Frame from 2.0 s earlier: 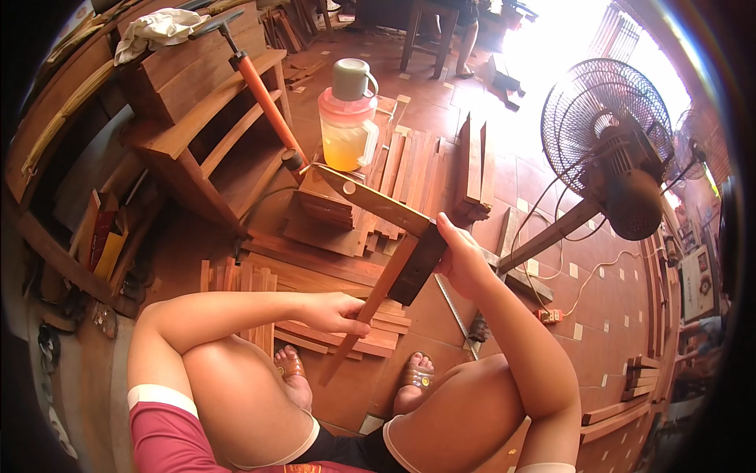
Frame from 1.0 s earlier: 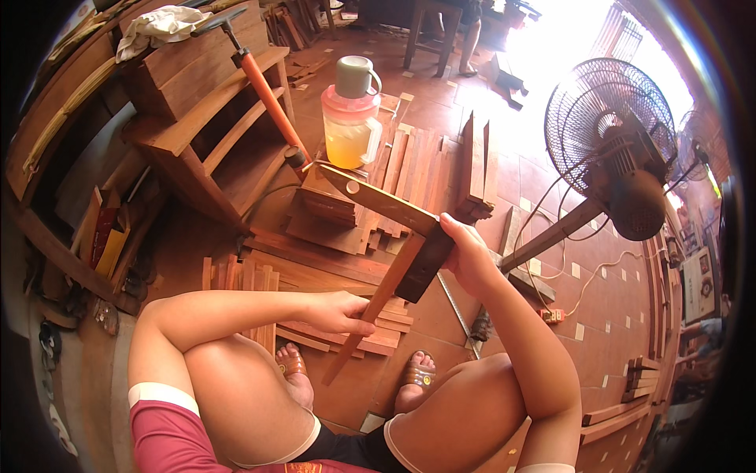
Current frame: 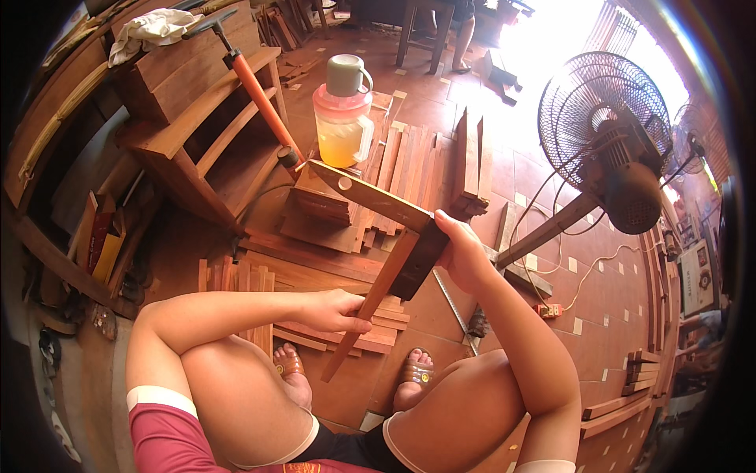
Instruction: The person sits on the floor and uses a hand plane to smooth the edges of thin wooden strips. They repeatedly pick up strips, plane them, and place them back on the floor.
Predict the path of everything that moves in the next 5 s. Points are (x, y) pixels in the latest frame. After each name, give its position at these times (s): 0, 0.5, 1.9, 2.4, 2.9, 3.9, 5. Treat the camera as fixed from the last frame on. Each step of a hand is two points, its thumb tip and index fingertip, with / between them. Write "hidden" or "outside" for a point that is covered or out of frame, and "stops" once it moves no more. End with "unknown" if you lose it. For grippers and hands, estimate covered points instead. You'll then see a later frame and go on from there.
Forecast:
try square with dark handle: (400, 213) (414, 202) (411, 203) (410, 203) (415, 203) (420, 205) (422, 203)
left hand: (370, 329)/(367, 320) (366, 327)/(357, 312) (366, 322)/(351, 305) (367, 322)/(350, 307) (369, 317)/(356, 302) stops
right hand: (438, 211)/(415, 225) (455, 201)/(432, 218) (451, 203)/(426, 216) (447, 207)/(423, 216) (419, 229)/(416, 225) (428, 228)/(422, 224) (463, 199)/(426, 212)

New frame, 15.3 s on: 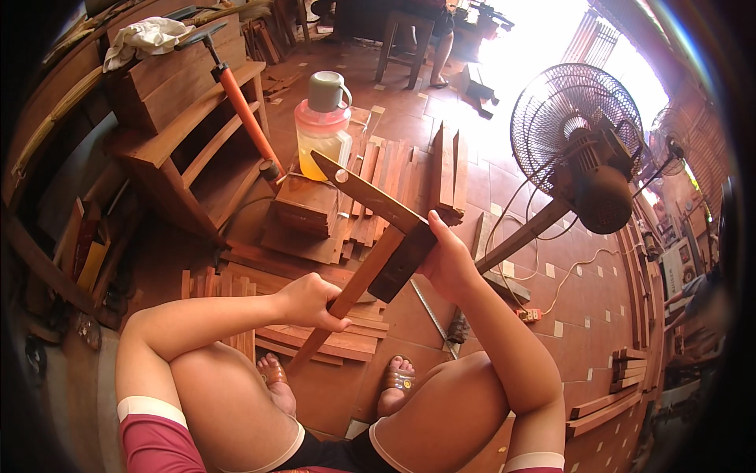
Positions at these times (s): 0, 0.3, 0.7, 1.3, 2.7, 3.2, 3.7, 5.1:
try square with dark handle: (395, 213) (394, 213) (394, 213) (395, 213) (385, 227) (377, 230) stops
thin wooden strip: (346, 299) (346, 299) (346, 300) (346, 300) (354, 325) (354, 323) (352, 322) (351, 317)
left hand: (347, 324)/(333, 313) (348, 325)/(332, 314) (348, 324)/(333, 313) (348, 325)/(331, 314) (344, 361)/(351, 350) (346, 356)/(351, 344) (349, 352)/(351, 339) (346, 347)/(346, 334)
right hand: (431, 212)/(406, 223) (430, 212)/(405, 224) (430, 212)/(406, 223) (431, 211)/(406, 224) (439, 209)/(402, 236) (428, 218)/(415, 250) (425, 220)/(413, 250) (387, 267)/(381, 247)

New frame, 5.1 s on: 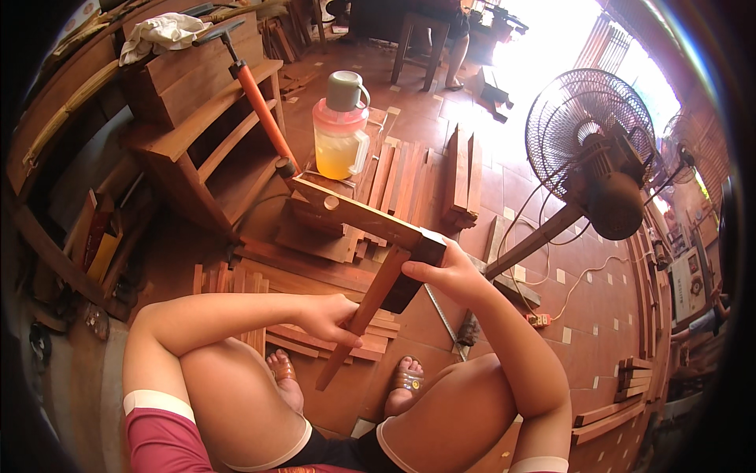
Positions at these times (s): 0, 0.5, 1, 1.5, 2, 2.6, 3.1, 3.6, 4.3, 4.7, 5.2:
try square with dark handle: (393, 231) (394, 229) (394, 230) (402, 228) (415, 217) (414, 219) (414, 217) (451, 199) (455, 219) (416, 239) (403, 244)
thin wooden strip: (364, 316) (364, 315) (364, 314) (364, 306) (362, 297) (361, 300) (360, 298) (348, 281) (310, 263) (307, 263) (305, 258)
left hand: (359, 345)/(358, 332) (360, 345)/(358, 332) (360, 345)/(356, 332) (361, 342)/(351, 324) (360, 328)/(343, 309) (358, 329)/(348, 312) (357, 327)/(343, 311) (348, 302)/(352, 290) (328, 274)/(319, 258) (332, 277)/(304, 257) (334, 271)/(311, 221)
right hand: (403, 267)/(398, 247) (403, 266)/(399, 248) (402, 268)/(400, 245) (410, 268)/(408, 237) (419, 259)/(419, 235) (415, 263)/(414, 233) (416, 257)/(418, 233) (453, 241)/(452, 220) (473, 250)/(471, 233) (442, 258)/(434, 247) (426, 261)/(420, 253)

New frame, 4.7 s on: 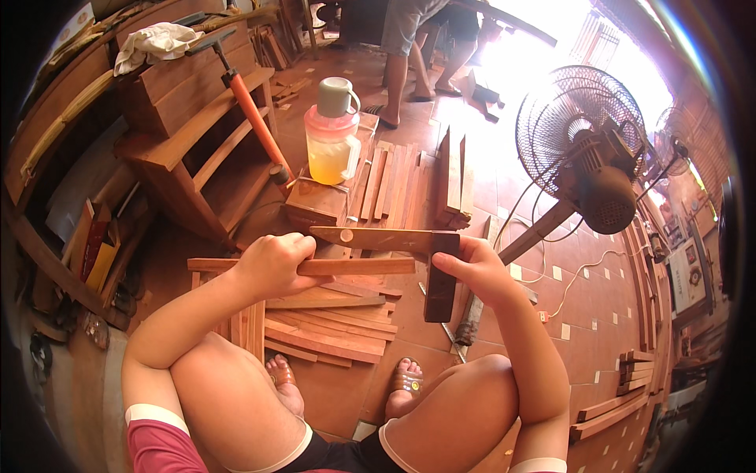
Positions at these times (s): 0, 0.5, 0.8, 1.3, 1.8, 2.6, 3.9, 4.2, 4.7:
try square with dark handle: (409, 240) (396, 245) (392, 254) (398, 246) stops
left hand: (327, 281)/(299, 261) (329, 274)/(306, 225) (327, 274)/(310, 219) (334, 277)/(317, 212) (328, 276)/(318, 236) (319, 276)/(318, 228) (316, 276)/(316, 231) stops
right hand: (434, 258)/(427, 248) (419, 261)/(413, 254) (416, 270)/(409, 260) (422, 260)/(416, 252) (418, 266)/(411, 258) (426, 260)/(414, 255) stops

